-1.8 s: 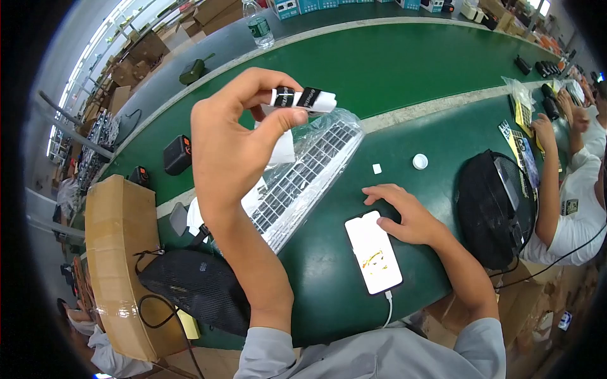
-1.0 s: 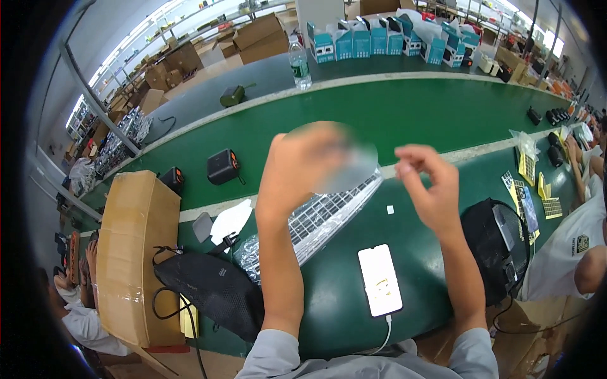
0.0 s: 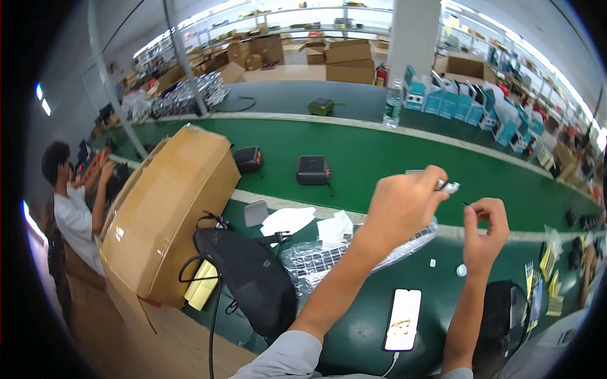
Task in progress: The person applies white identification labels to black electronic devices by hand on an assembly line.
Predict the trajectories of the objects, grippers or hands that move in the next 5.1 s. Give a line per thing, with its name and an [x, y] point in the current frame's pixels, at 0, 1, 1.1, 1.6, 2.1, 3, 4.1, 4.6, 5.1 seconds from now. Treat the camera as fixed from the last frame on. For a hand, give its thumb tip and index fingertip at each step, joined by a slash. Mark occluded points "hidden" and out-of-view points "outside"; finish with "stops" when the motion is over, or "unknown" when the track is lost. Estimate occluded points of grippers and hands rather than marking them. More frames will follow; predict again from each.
white backing strip with black labels: [446, 188] [426, 259] [428, 264] [421, 259] [421, 259] [410, 257] [371, 188] [321, 172] [270, 168]
black portable speaker with strap: [312, 171] [305, 160] [316, 159] stops
black portable speaker with strap: [248, 159] [248, 159] [248, 159] [248, 159] [248, 159] [248, 159] [248, 159] [333, 175] [312, 169]
left hand: [445, 196]/[439, 181] [490, 299]/[505, 275] [493, 299]/[507, 276] [487, 296]/[502, 272] [489, 297]/[497, 279] [484, 287]/[495, 265] [376, 167]/[372, 155] [315, 154]/[302, 143] [249, 158]/[239, 151]
right hand: [468, 211]/[473, 209] [331, 167]/[321, 145] [342, 153]/[345, 147] [344, 163]/[351, 168] [353, 166]/[360, 170] [390, 157]/[400, 159] [437, 187]/[443, 175] [324, 190]/[330, 156] [307, 181]/[304, 147]

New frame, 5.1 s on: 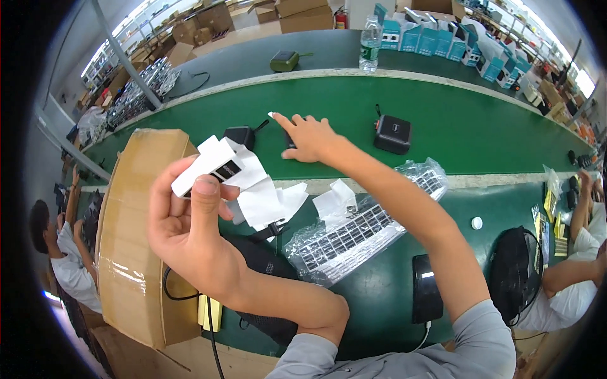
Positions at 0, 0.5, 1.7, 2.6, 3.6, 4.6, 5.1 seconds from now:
white backing strip with black labels: [239, 172] [250, 180] [254, 179] [275, 180] [415, 165] [436, 178] [431, 174]
black portable speaker with strap: [291, 140] [314, 134] [348, 132] stops
left hand: [205, 170]/[191, 160] [210, 178]/[196, 166] [221, 174]/[209, 160] [241, 167]/[230, 152] [438, 142]/[411, 124] [436, 131]/[416, 145] [428, 130]/[421, 124]
right hand: [288, 152]/[275, 115] [319, 137]/[303, 121] [340, 124]/[348, 121] [373, 109]/[376, 122] [425, 131]/[412, 134] [447, 130]/[441, 146] [438, 130]/[436, 125]

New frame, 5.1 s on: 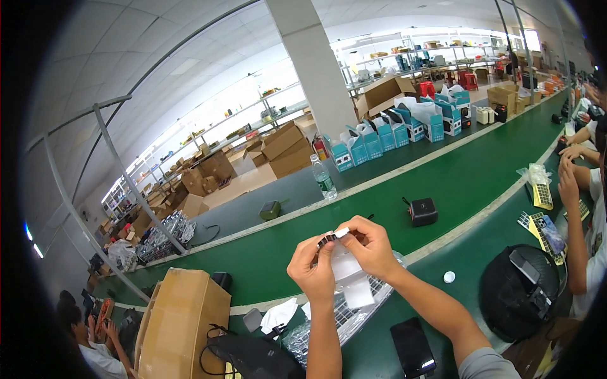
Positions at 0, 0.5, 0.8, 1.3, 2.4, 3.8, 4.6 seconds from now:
white backing strip with black labels: [347, 265] [344, 255] [345, 256] [277, 273] [268, 271] [282, 270] [315, 265]
left hand: [332, 240]/[326, 238] [333, 249]/[335, 242] [335, 249]/[337, 243] [250, 254]/[253, 257] [250, 251]/[253, 249] [263, 250]/[265, 248] [312, 250]/[307, 247]
right hand: [340, 236]/[338, 233] [351, 241]/[354, 238] [355, 239]/[356, 238] [353, 228]/[358, 228] [346, 236]/[353, 237] [359, 241]/[372, 231] [367, 218]/[366, 218]

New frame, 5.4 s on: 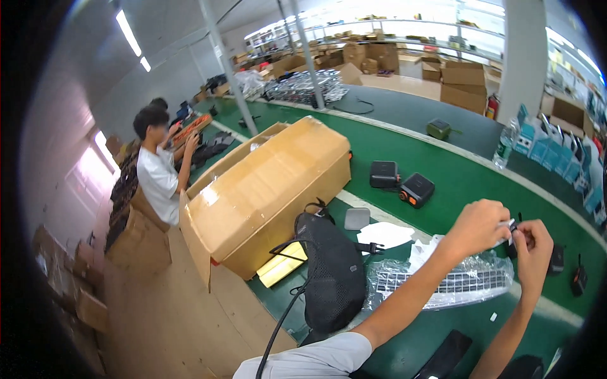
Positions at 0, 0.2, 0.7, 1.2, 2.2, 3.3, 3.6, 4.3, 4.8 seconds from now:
white backing strip with black labels: [506, 229] [505, 223] [449, 275] [432, 286] [432, 284] [422, 275] [510, 234] [506, 263] [496, 259]
black portable speaker with strap: [416, 189] [416, 189] [416, 189] [416, 189] [450, 208] [470, 213] stops
left hand: [505, 234]/[498, 224] [504, 229]/[496, 224] [533, 276]/[527, 262] [537, 299]/[533, 282] [528, 304]/[524, 286] [528, 274]/[524, 264] [514, 235]/[506, 227] [514, 228]/[506, 231] [512, 225]/[503, 227]
right hand: [517, 234]/[521, 234] [516, 232]/[519, 234] [469, 200]/[482, 189] [452, 200]/[450, 166] [458, 196]/[462, 204] [491, 199]/[497, 205] [532, 227]/[534, 227] [518, 235]/[520, 232] [515, 236]/[517, 232]

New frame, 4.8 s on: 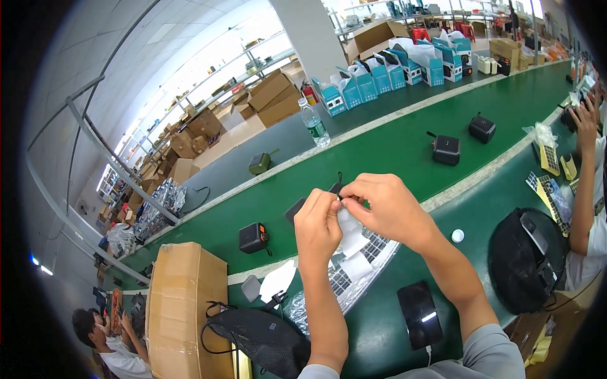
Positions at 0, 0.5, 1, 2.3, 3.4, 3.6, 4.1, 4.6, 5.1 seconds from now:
white backing strip with black labels: [351, 232] [350, 234] [349, 236] [348, 233] [342, 261] [329, 256] [346, 256] [358, 258] [354, 265]
left hand: [337, 197]/[333, 204] [339, 196]/[334, 206] [342, 208]/[338, 209] [340, 211]/[339, 209] [341, 201]/[340, 194] [306, 200]/[304, 193] [342, 198]/[342, 197] [349, 195]/[347, 195] [355, 197]/[352, 196]
right hand: [349, 202]/[348, 197] [350, 203]/[347, 199] [355, 202]/[351, 200] [356, 201]/[356, 203] [355, 189]/[359, 187] [368, 164]/[372, 168] [366, 176]/[365, 178] [360, 184]/[361, 186] [362, 187]/[361, 180]

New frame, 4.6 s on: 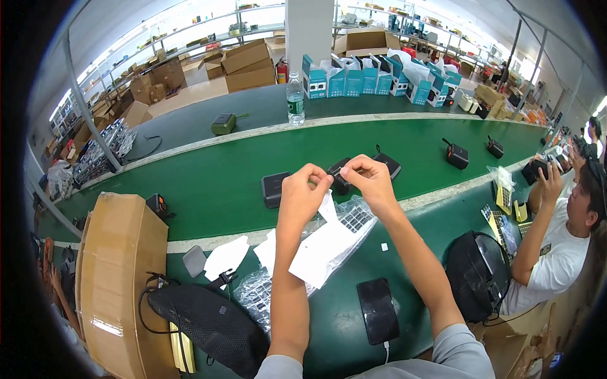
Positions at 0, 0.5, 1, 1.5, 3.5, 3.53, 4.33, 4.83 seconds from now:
white backing strip with black labels: [322, 244] [320, 252] [324, 219] [271, 255] hidden hidden hidden hidden
black portable speaker with strap: [341, 176] [341, 176] [357, 171] [375, 159] stops
long sheet of black labels in rows: [354, 220] [354, 220] [354, 220] [354, 220] [354, 220] [354, 220] [354, 220] [347, 269]
left hand: [327, 178]/[323, 178] [335, 181]/[329, 180] [296, 180]/[294, 177] [234, 193]/[240, 180] [318, 211]/[310, 204] [319, 207]/[312, 201] [299, 213]/[294, 206] [292, 225]/[286, 221]
right hand: [342, 169]/[341, 172] [341, 173]/[341, 166] [354, 187]/[342, 147] [366, 161]/[371, 166] [508, 349]/[508, 351] [511, 344]/[511, 345] [345, 273]/[348, 263] [334, 226]/[336, 217]

